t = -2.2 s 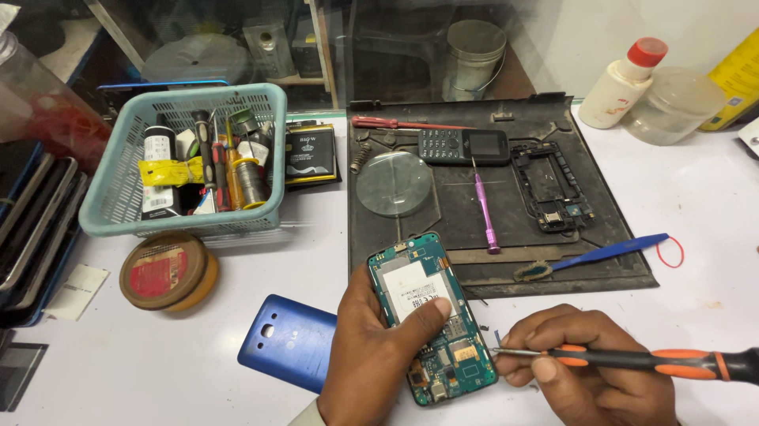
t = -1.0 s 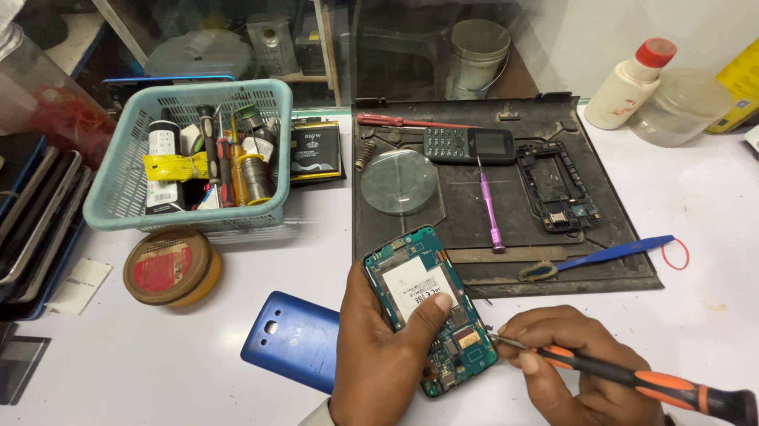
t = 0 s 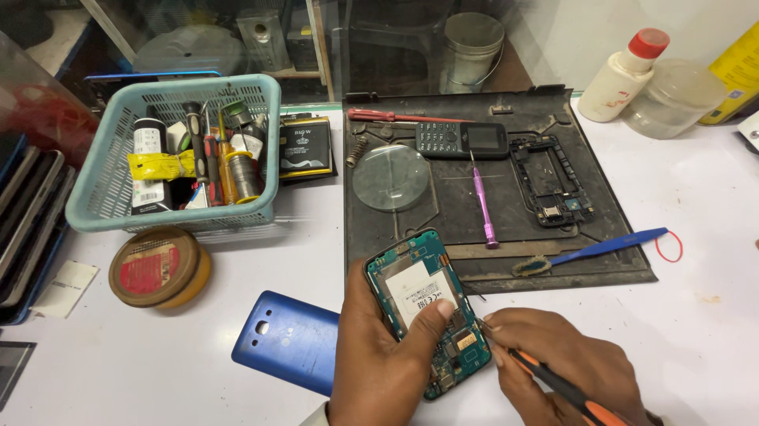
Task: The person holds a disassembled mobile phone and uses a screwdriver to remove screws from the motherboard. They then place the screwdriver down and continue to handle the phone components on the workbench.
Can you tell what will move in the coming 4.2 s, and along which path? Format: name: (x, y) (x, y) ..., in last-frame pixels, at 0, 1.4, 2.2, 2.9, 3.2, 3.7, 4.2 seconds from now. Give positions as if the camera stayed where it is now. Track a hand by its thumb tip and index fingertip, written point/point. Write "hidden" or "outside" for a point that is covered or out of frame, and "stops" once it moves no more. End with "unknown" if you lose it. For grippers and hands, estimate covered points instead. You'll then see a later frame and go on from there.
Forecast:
disassembled smartphone with green motherboard: (428, 314) (439, 335) (441, 337) (441, 344) (440, 346) (431, 337) (424, 337)
orange and black screwdriver: (567, 389) (629, 340) (573, 385) (576, 294) (568, 294) (593, 298) (498, 357)
left hand: (446, 302)/(412, 261) (474, 328)/(435, 265) (484, 335)/(438, 272) (496, 343)/(431, 274) (491, 341)/(433, 267) (477, 326)/(426, 266) (469, 325)/(421, 273)
right hand: (502, 354)/(508, 332) (541, 330)/(534, 312) (505, 347)/(511, 330) (541, 312)/(512, 304) (544, 306)/(507, 299) (550, 330)/(528, 332) (487, 402)/(488, 392)

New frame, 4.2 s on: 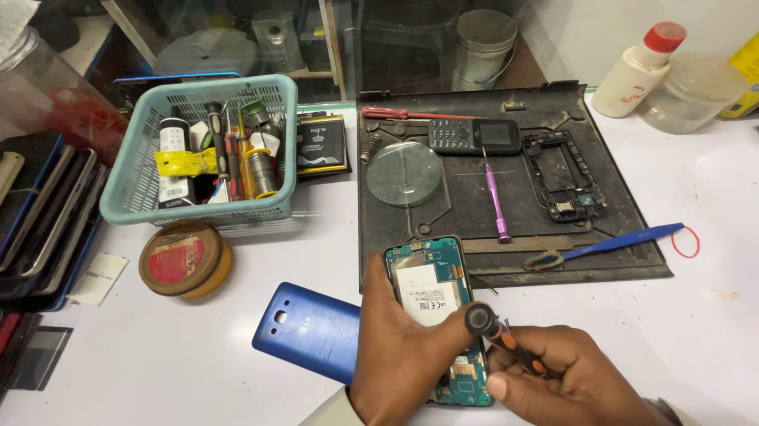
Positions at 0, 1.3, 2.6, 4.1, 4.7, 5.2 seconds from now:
disassembled smartphone with green motherboard: (438, 321) (475, 329) (432, 289) (442, 297) (446, 300) (448, 308)
orange and black screwdriver: (510, 346) (564, 295) (638, 279) (630, 367) (617, 378) (564, 398)
left hand: (482, 309)/(434, 260) (526, 361)/(467, 264) (434, 271)/(438, 249) (462, 311)/(467, 250) (471, 319)/(468, 251) (475, 326)/(471, 262)
right hand: (499, 388)/(500, 379) (560, 323)/(527, 323) (645, 271)/(564, 291) (528, 337)/(536, 321) (521, 332)/(544, 324) (505, 343)/(523, 331)

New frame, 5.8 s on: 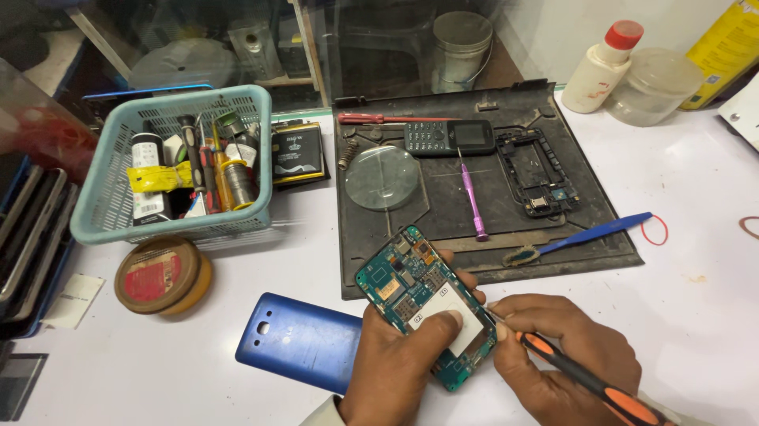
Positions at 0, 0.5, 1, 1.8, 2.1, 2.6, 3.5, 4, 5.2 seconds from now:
disassembled smartphone with green motherboard: (427, 308) (432, 311) (435, 314) (437, 315) (435, 325) (443, 323) (433, 327) (420, 320) (404, 318)
orange and black screwdriver: (579, 374) (575, 370) (570, 375) (535, 374) (580, 289) (552, 276) (570, 296) (549, 420) (539, 404)
left hand: (450, 320)/(445, 260) (458, 325)/(451, 265) (462, 331)/(457, 271) (468, 334)/(462, 285) (463, 337)/(457, 282) (474, 321)/(458, 278) (470, 310)/(407, 250) (459, 301)/(390, 249) (445, 298)/(365, 252)
right hand: (500, 338)/(515, 323) (498, 331)/(510, 322) (497, 331)/(510, 315) (486, 336)/(493, 319) (505, 310)/(502, 298) (520, 294)/(510, 297) (509, 326)/(500, 321) (536, 402)/(513, 398) (488, 368)/(483, 356)

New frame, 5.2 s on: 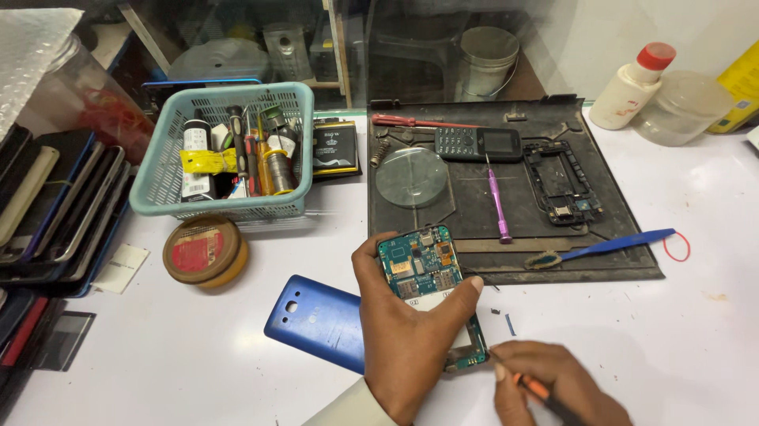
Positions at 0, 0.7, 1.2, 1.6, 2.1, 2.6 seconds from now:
disassembled smartphone with green motherboard: (432, 299) (403, 329) (446, 365) (463, 320) (467, 318) (467, 315)
orange and black screwdriver: (551, 404) (524, 309) (517, 308) stops
left hand: (473, 282)/(398, 237) (379, 295)/(373, 278) (419, 330)/(409, 306) (443, 291)/(437, 274) (446, 311)/(422, 262) (447, 313)/(430, 262)
right hand: (503, 365)/(498, 352) (581, 334)/(574, 316) (559, 343)/(541, 329) (523, 343)/(511, 359) (529, 324)/(511, 355) (517, 333)/(506, 356)

